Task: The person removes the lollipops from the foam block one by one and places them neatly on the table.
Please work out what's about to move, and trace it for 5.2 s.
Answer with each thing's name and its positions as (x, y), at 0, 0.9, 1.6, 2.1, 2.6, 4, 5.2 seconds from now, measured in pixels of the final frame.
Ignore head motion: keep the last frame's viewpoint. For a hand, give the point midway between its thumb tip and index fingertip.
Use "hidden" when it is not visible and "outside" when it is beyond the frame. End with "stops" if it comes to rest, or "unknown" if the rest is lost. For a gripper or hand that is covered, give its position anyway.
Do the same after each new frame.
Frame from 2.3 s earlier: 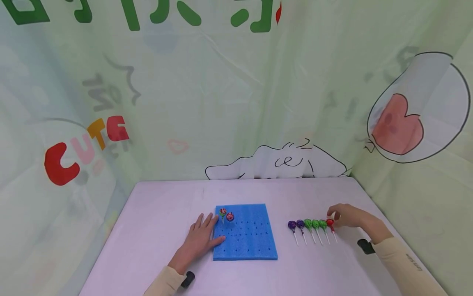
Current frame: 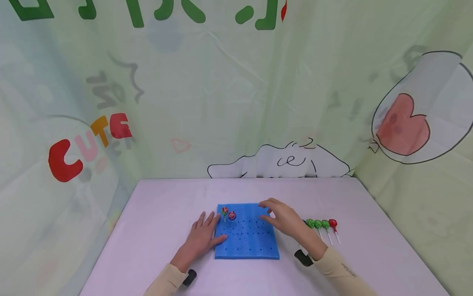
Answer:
purple lollipop: (232, 216) (232, 216) (232, 216) (231, 215) (231, 213) (253, 219) (285, 221)
right hand: (271, 212) (247, 216) (243, 216) (242, 216) (241, 214) (265, 219) (297, 221)

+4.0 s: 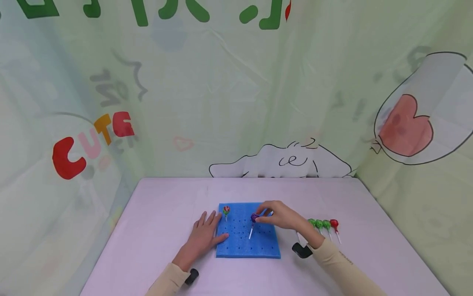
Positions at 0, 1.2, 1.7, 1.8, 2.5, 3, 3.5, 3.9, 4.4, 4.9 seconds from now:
purple lollipop: (254, 219) (287, 221) (295, 220) (297, 220) (307, 221) (315, 222) (321, 222) (327, 221) (334, 221) (337, 221)
right hand: (267, 218) (298, 221) (307, 221) (309, 221) (320, 222) (327, 222) (333, 222) (339, 222) (346, 222) (350, 221)

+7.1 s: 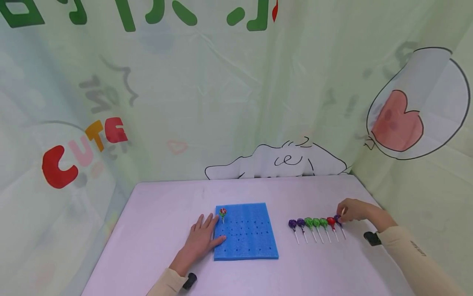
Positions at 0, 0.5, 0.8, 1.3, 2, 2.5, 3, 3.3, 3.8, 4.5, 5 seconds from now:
right hand: (348, 218) (344, 212) (335, 210) (317, 209) (291, 211) (273, 211) (257, 214) (248, 215) (239, 213) (233, 212) (233, 212)

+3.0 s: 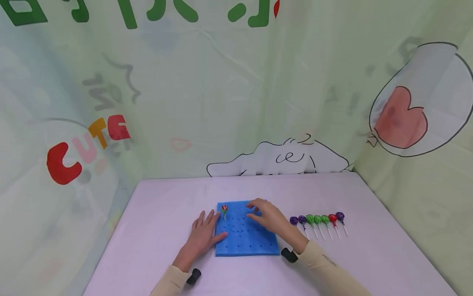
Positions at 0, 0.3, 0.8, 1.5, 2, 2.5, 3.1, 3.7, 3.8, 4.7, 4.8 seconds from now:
green lollipop: (225, 210) (225, 210) (225, 210) (224, 209) (224, 209) (225, 208) (225, 204) (231, 206) (233, 206) (243, 210) (243, 210)
right hand: (258, 211) (250, 212) (240, 210) (235, 209) (234, 209) (234, 208) (235, 206) (242, 206) (243, 207) (253, 209) (254, 209)

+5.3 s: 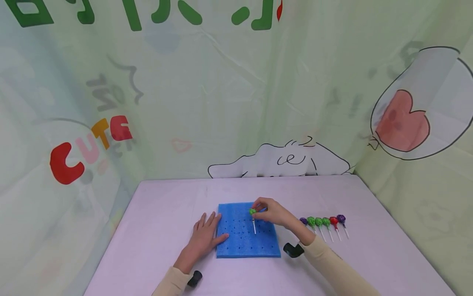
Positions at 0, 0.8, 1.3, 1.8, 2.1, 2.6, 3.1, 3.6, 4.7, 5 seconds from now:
green lollipop: (253, 212) (262, 213) (269, 213) (275, 214) (278, 213) (283, 214) (286, 213) (291, 213) (313, 213) (322, 213)
right hand: (263, 212) (272, 212) (279, 213) (285, 213) (288, 213) (292, 214) (295, 213) (301, 213) (323, 214) (332, 214)

